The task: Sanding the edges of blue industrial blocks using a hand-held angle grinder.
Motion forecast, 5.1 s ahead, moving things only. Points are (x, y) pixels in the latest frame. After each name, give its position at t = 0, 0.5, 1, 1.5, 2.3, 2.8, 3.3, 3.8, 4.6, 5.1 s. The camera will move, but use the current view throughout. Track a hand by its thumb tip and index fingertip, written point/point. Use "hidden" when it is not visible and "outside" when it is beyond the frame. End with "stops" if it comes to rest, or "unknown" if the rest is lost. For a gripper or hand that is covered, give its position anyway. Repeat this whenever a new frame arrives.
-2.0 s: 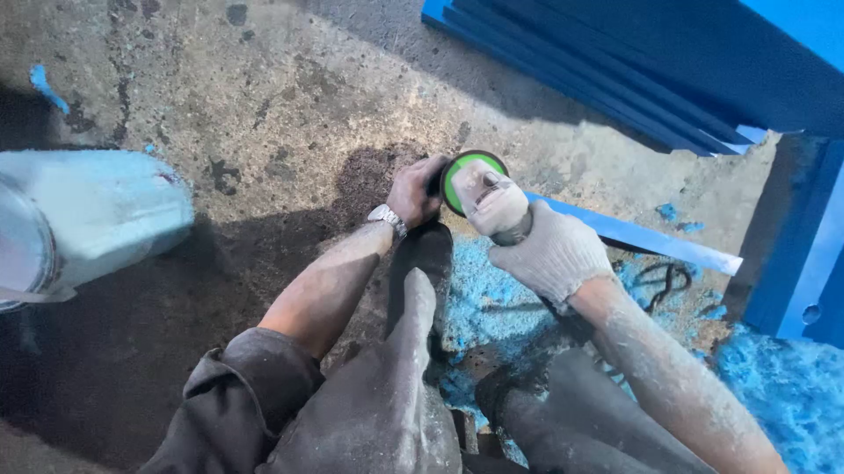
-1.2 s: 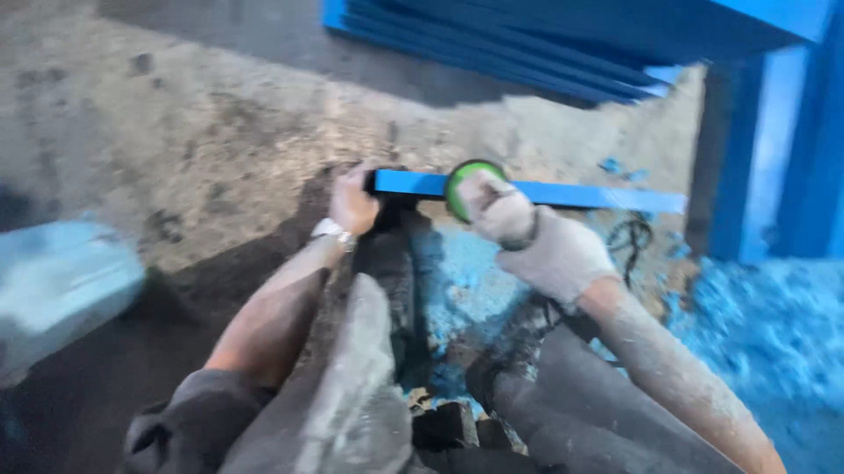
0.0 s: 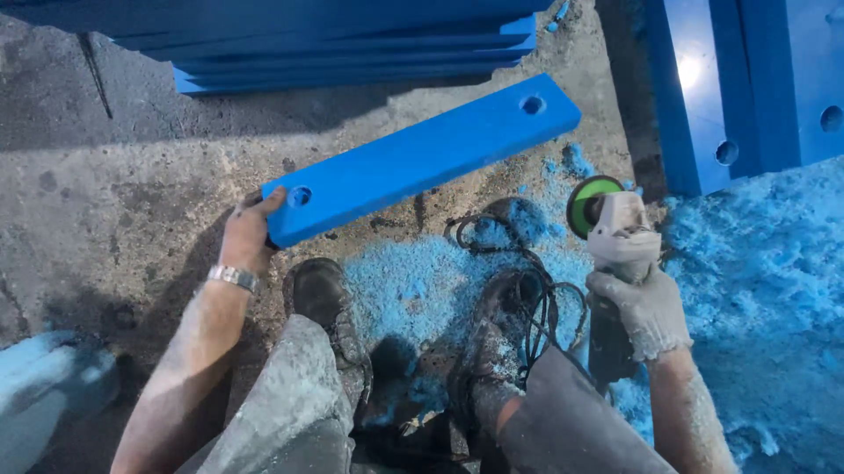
angle grinder with green disc: (620, 267) (610, 268) (610, 256) (527, 225) (542, 227) (613, 225) (400, 221) (478, 221) (503, 225) (356, 227)
long blue block with two holes: (422, 158) (431, 113) (427, 186) (425, 187) (424, 189) (436, 186) (425, 183) (403, 188) (411, 190) (423, 184)
left hand: (276, 194)/(268, 197) (337, 168)/(297, 119) (376, 208)/(373, 177) (378, 209)/(377, 177) (375, 205)/(375, 180) (307, 217)/(300, 188) (286, 219)/(275, 201) (278, 222)/(276, 199) (281, 219)/(281, 200) (285, 231)/(280, 199)
right hand: (598, 283)/(602, 279) (572, 289)/(600, 284) (574, 282)/(607, 273) (487, 260)/(534, 232) (517, 258)/(541, 238) (587, 249)/(617, 238) (382, 261)/(431, 222) (447, 257)/(496, 230) (477, 258)/(509, 247) (362, 264)/(376, 236)

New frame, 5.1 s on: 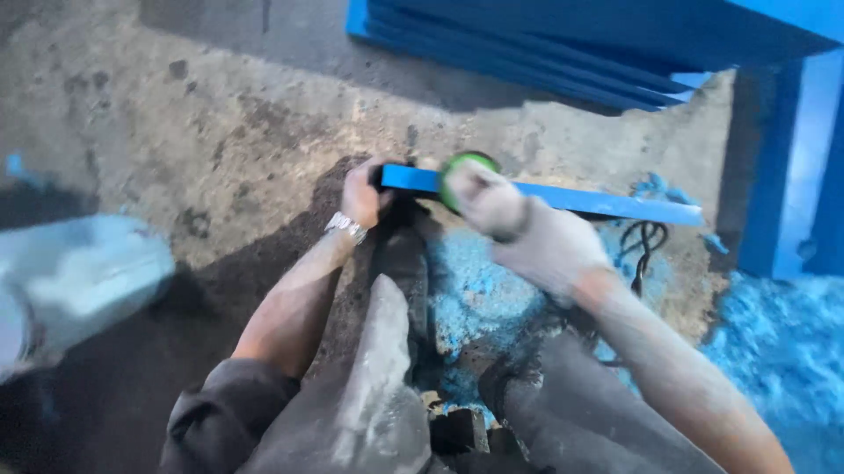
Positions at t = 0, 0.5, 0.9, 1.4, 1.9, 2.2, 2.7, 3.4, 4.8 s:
angle grinder with green disc: (504, 217) (803, 325) (795, 357) (841, 412) (788, 381) (798, 393) (796, 394) (828, 437) (695, 342)
long blue block with two holes: (543, 196) (539, 201) (635, 199) (711, 239) (686, 260) (696, 270) (683, 271) (623, 193) (616, 187)
left hand: (391, 195)/(401, 165) (408, 178)/(410, 160) (598, 195)/(691, 143) (693, 265)/(770, 222) (670, 281)/(753, 261) (680, 291)/(752, 257) (658, 279)/(745, 265) (632, 195)/(672, 192) (616, 136)/(644, 140)
right hand: (503, 254)/(515, 231) (784, 328)/(789, 318) (764, 365)/(767, 354) (764, 448)/(793, 412) (735, 457)/(758, 380) (750, 455)/(780, 409) (750, 459)/(777, 416) (796, 450)/(795, 420) (642, 379)/(641, 368)

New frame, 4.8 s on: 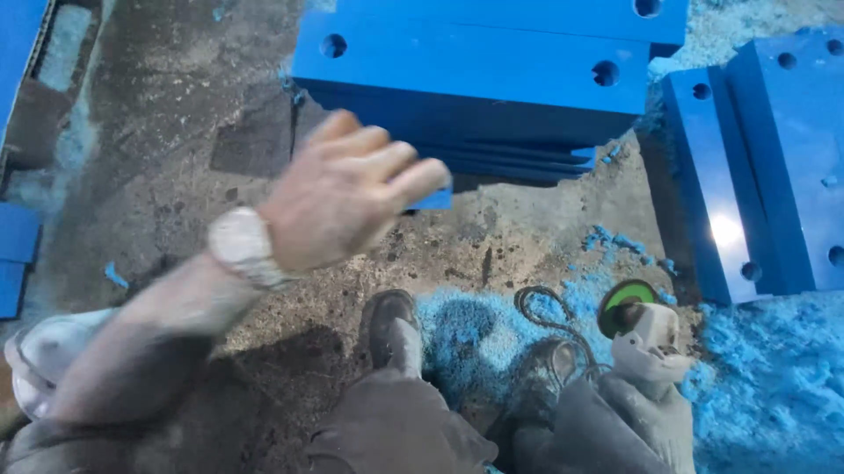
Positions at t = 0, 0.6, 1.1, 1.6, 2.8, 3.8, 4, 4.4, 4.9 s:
angle grinder with green disc: (646, 349) (631, 360) (593, 335) (577, 329) (582, 324) (593, 323) (595, 330) (632, 328) (694, 376)
long blue block with two holes: (425, 200) (450, 231) (442, 246) (438, 249) (423, 247) (417, 234) (421, 237) (446, 228) (437, 213)
left hand: (415, 174)/(422, 172) (481, 258)/(495, 221) (468, 273)/(491, 235) (466, 272)/(484, 235) (460, 285)/(447, 233) (440, 255)/(435, 214) (462, 269)/(441, 221) (441, 227)/(460, 208) (432, 207)/(450, 192)
right hand: (610, 395)/(612, 388) (601, 408)/(599, 394) (569, 385)/(583, 358) (556, 393)/(572, 345) (558, 389)/(568, 354) (566, 376)/(581, 346) (569, 388)/(579, 353) (603, 375)/(608, 355) (667, 412)/(662, 396)

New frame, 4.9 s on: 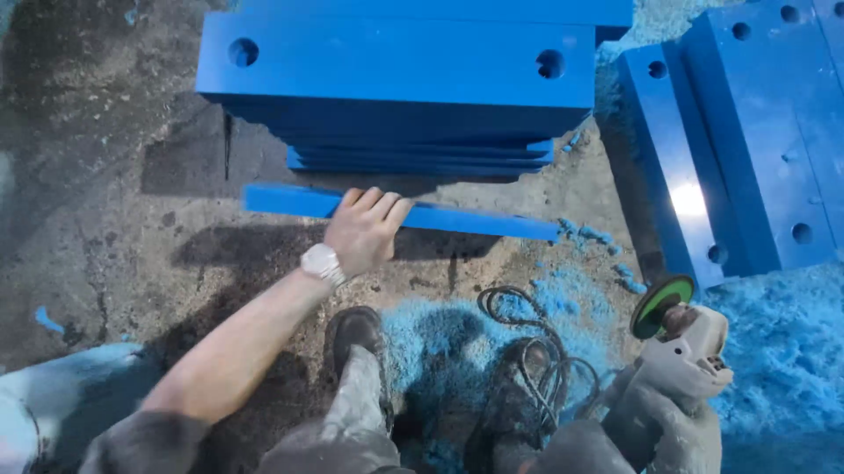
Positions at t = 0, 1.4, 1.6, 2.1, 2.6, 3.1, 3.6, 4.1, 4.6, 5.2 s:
angle grinder with green disc: (673, 362) (649, 393) (666, 413) (676, 423) (659, 397) (608, 378) (615, 372) (532, 327) (591, 335) (382, 309)
long blue block with two holes: (406, 213) (401, 0) (401, 0) (401, 0) (401, 0) hidden hidden hidden hidden hidden
long blue block with two holes: (679, 165) (679, 165) (679, 165) (660, 169) (551, 210) (466, 280) (457, 280) (455, 284) (452, 282) (467, 278)
left hand: (392, 212)/(410, 194) (530, 212)/(536, 188) (608, 271)/(596, 253) (659, 259)/(608, 240) (430, 269)/(430, 231) (327, 281)/(354, 260) (336, 286)/(343, 254) (336, 287)/(341, 267) (340, 292)/(340, 274) (358, 302)/(359, 272)
right hand: (647, 401)/(642, 384) (624, 407)/(615, 402) (647, 429)/(640, 417) (652, 434)/(645, 422) (591, 432)/(609, 421) (584, 407)/(593, 390) (588, 400)/(597, 396) (498, 346)/(537, 339) (558, 348)/(592, 339) (372, 340)/(408, 314)

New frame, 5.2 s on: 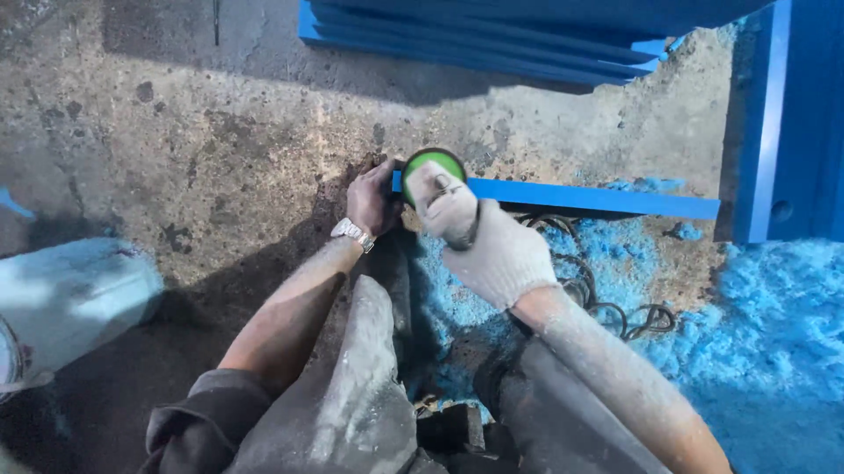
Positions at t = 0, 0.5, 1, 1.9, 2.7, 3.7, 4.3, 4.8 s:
angle grinder with green disc: (451, 217) (689, 271) (675, 290) (684, 295) (600, 230) (720, 251) (685, 250) (665, 242)
long blue block with two holes: (554, 196) (557, 186) (567, 162) (553, 172) (544, 186) (549, 182) (538, 182) (528, 182)
left hand: (397, 200)/(404, 166) (416, 209)/(405, 188) (395, 179)/(397, 187) (436, 192)/(442, 160) (424, 201)/(440, 166) (434, 193)/(436, 166) (424, 198)/(436, 169) (425, 201)/(434, 169)
right hand: (440, 251)/(477, 226) (657, 287)/(683, 283) (650, 305)/(665, 299) (646, 311)/(685, 326) (568, 254)/(608, 242) (687, 268)/(726, 273) (642, 266)/(693, 267) (627, 267)/(674, 261)

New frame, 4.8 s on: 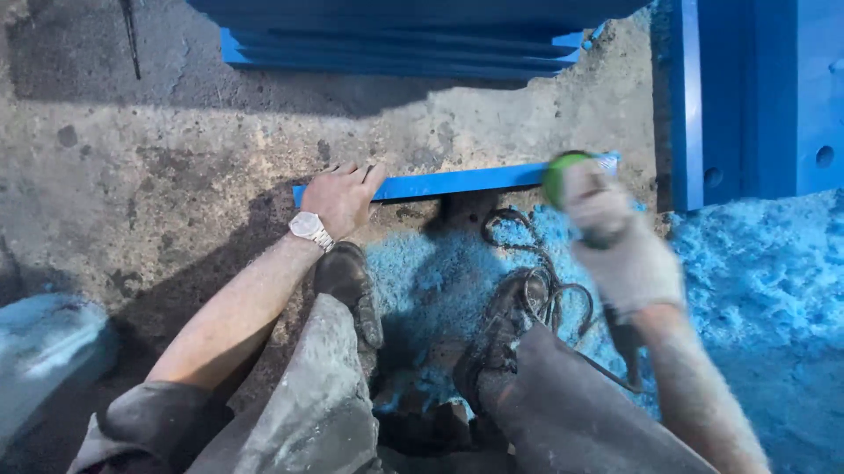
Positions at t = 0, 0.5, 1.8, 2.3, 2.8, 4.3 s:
angle grinder with green disc: (600, 224) (508, 211) (490, 208) (434, 214) (338, 225) (676, 275)
left hand: (369, 206)/(372, 173) (313, 208)/(305, 179) (311, 206)/(309, 177) (307, 204)/(306, 175) (319, 210)/(315, 177) (297, 196)/(285, 169)
right hand: (566, 253)/(611, 241) (490, 250)/(530, 224) (470, 248)/(510, 223) (442, 240)/(461, 245) (341, 262)/(376, 225) (652, 293)/(670, 282)

